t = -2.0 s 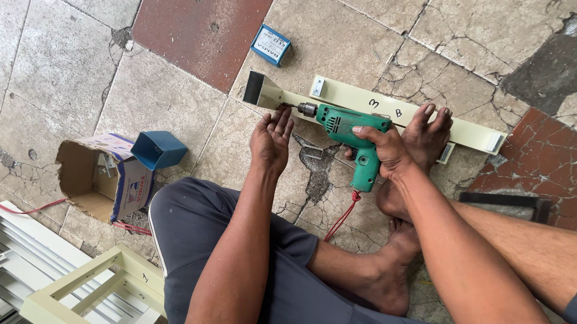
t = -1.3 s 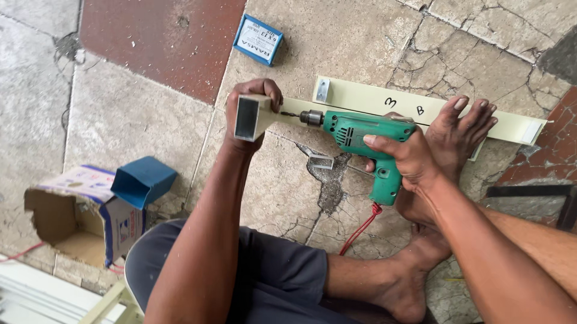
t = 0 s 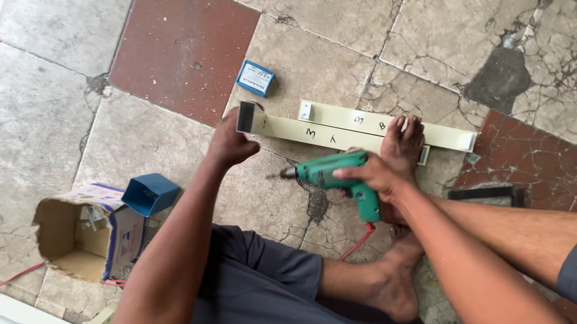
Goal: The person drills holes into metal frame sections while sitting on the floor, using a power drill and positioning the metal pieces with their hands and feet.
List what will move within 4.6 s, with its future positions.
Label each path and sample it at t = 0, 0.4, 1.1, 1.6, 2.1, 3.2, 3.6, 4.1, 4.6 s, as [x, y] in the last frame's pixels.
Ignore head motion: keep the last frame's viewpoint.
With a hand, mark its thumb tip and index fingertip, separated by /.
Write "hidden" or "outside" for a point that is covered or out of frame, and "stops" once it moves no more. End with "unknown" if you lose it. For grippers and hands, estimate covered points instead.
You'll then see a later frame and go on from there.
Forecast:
green power drill: [335, 172] [318, 204] [317, 198] stops
L-shaped cream metal frame section marked 3Y: [329, 138] [328, 141] [286, 90] [423, 15] [482, 80] [445, 131] [415, 124] stops
left hand: [255, 136]/[260, 113] [257, 137]/[260, 117] [271, 109]/[269, 83] [293, 110]/[288, 60] [366, 126]/[389, 70] [325, 129]/[345, 98] [320, 140]/[337, 86] [430, 157]/[446, 127] [380, 180]/[391, 154]
right hand: [340, 173]/[345, 159] [319, 209]/[320, 197] [315, 135]/[330, 99] [386, 181]/[418, 138] [551, 68]/[538, 72] [416, 155]/[418, 146] [417, 136]/[416, 132] [548, 250]/[549, 259] [557, 217]/outside

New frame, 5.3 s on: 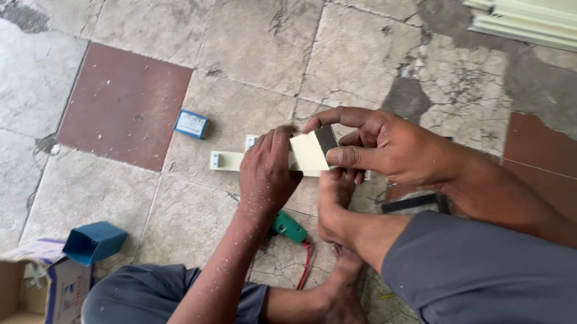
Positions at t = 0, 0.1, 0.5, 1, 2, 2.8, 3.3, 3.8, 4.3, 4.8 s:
green power drill: [280, 223] [280, 223] [280, 223] [280, 223] [280, 223] [240, 229] [267, 212] [301, 172] [296, 177] [276, 191]
short cream metal tube: [313, 150] [278, 142] [173, 150] [195, 158] [193, 164] [177, 160] stops
left hand: [299, 163]/[291, 122] [266, 160]/[263, 130] [187, 169]/[198, 147] [211, 168]/[208, 150] [196, 176]/[192, 150] [73, 273]/[66, 257] [91, 256]/[80, 246] [91, 253]/[80, 248] [35, 255]/[37, 229] [196, 192]/[209, 179]
right hand: [335, 158]/[307, 128] [329, 160]/[310, 115] [357, 159]/[349, 145] [356, 174]/[353, 161] [321, 180]/[327, 158] [233, 235]/[259, 211] [268, 210]/[273, 215] [318, 172]/[297, 187] [306, 186]/[295, 175] [277, 195]/[278, 189]

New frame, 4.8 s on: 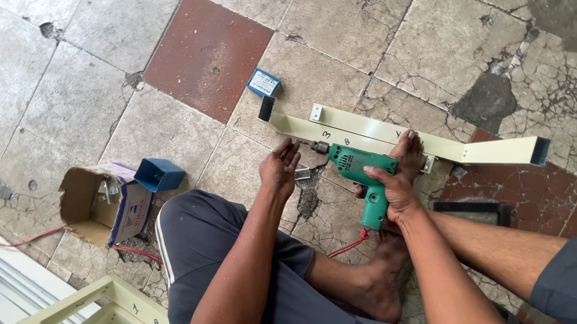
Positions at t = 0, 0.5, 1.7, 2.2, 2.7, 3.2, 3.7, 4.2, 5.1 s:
green power drill: [362, 166] [365, 167] [373, 150] [369, 154] [370, 157] [369, 156] [370, 155] [365, 156] [348, 141]
short cream metal tube: [271, 114] [271, 114] [283, 129] [282, 133] [283, 135] [282, 136] [284, 136] [285, 133] [266, 118]
left hand: [278, 151]/[290, 141] [281, 149]/[293, 140] [292, 142]/[293, 121] [295, 144]/[295, 124] [296, 147]/[295, 126] [297, 147]/[294, 128] [296, 138]/[295, 128] [297, 139]/[296, 127] [151, 160]/[145, 147]
right hand: [369, 170]/[364, 164] [369, 171]/[367, 162] [379, 149]/[377, 138] [373, 152]/[373, 142] [373, 154]/[372, 144] [367, 152]/[371, 143] [363, 154]/[369, 141] [357, 155]/[365, 143] [348, 142]/[348, 142]

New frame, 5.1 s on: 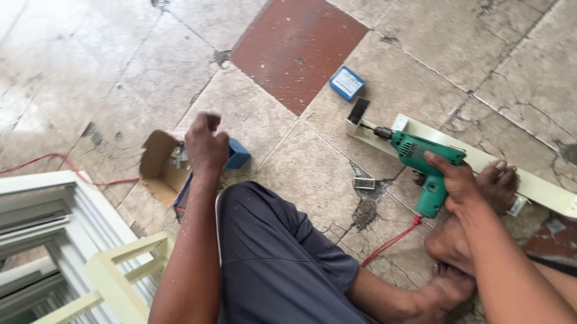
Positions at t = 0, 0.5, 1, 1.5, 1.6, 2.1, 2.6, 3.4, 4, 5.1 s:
green power drill: [425, 155] [426, 156] [421, 155] [429, 162] [428, 167] [422, 172] [422, 173] [424, 172] [430, 171] [432, 169]
left hand: [226, 134]/[224, 120] [236, 169]/[227, 160] [225, 159]/[221, 151] [283, 167]/[295, 148] [311, 162]/[326, 149] [327, 152]/[343, 145] [325, 154]/[345, 145] [331, 148]/[347, 140] [341, 144]/[348, 136] [353, 111]/[360, 109]
right hand: [428, 156]/[425, 156] [426, 158]/[422, 157] [425, 157]/[420, 157] [439, 166]/[446, 154] [438, 173]/[436, 162] [431, 176]/[421, 174] [432, 177]/[420, 174] [433, 176]/[421, 174] [435, 174]/[425, 173] [435, 170]/[430, 166]

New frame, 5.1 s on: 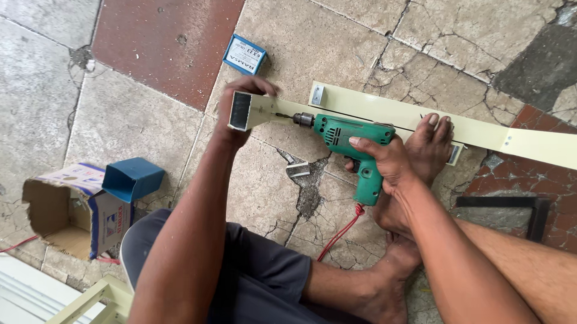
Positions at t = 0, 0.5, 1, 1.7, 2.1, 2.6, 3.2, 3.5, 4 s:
green power drill: [353, 137] [358, 140] [355, 137] [352, 141] [300, 202] [307, 199] stops
L-shaped cream metal frame section marked 3Y: [412, 114] [412, 114] [412, 114] [412, 114] [412, 114] [412, 114] [412, 114] [412, 114] [427, 126]
long cream metal tube marked 3B: [311, 111] [311, 111] [311, 111] [311, 111] [311, 111] [341, 135] [388, 95] [413, 21] outside
short cream metal tube: [252, 110] [260, 121] [259, 118] [252, 106] [250, 104] [256, 163] [255, 155] [242, 143] [211, 131]
left hand: [250, 93]/[257, 88] [281, 106]/[274, 110] [281, 103]/[274, 109] [270, 97]/[266, 104] [231, 92]/[263, 85] [256, 163]/[252, 155] [259, 168]/[246, 137] [254, 146]/[228, 110] [227, 145]/[193, 106]
right hand: [354, 140]/[351, 133] [356, 142]/[359, 134] [352, 140]/[357, 132] [350, 144]/[356, 134] [302, 210]/[308, 187] [346, 152]/[356, 124] [409, 113]/[416, 84] outside outside

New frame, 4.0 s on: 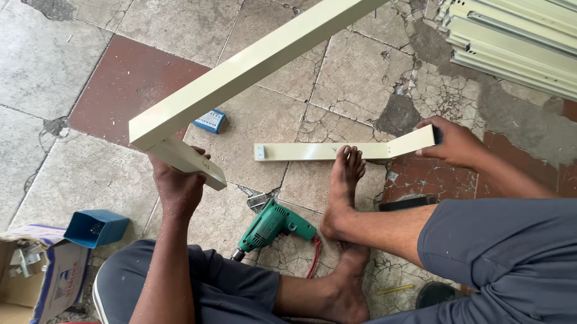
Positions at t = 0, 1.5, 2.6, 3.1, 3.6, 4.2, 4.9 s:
L-shaped cream metal frame section marked 3Y: [330, 151] [281, 174] stops
long cream metal tube marked 3B: [266, 56] [292, 138] [307, 154] [304, 153] [307, 158] [304, 153] [302, 161]
short cream metal tube: [188, 161] [201, 162] [204, 171] [202, 170] [206, 164] [210, 159] [207, 172]
left hand: [198, 173]/[176, 142] [209, 167]/[207, 151] [215, 166]/[210, 147] [218, 165]/[202, 146] [216, 165]/[213, 156] [217, 164]/[218, 151] [211, 168]/[213, 155]
right hand: [416, 156]/[419, 126] [423, 141]/[415, 121] [403, 162]/[399, 142] [315, 155]/[344, 164] [312, 154]/[341, 160] [320, 159]/[337, 169] [304, 145]/[316, 152]

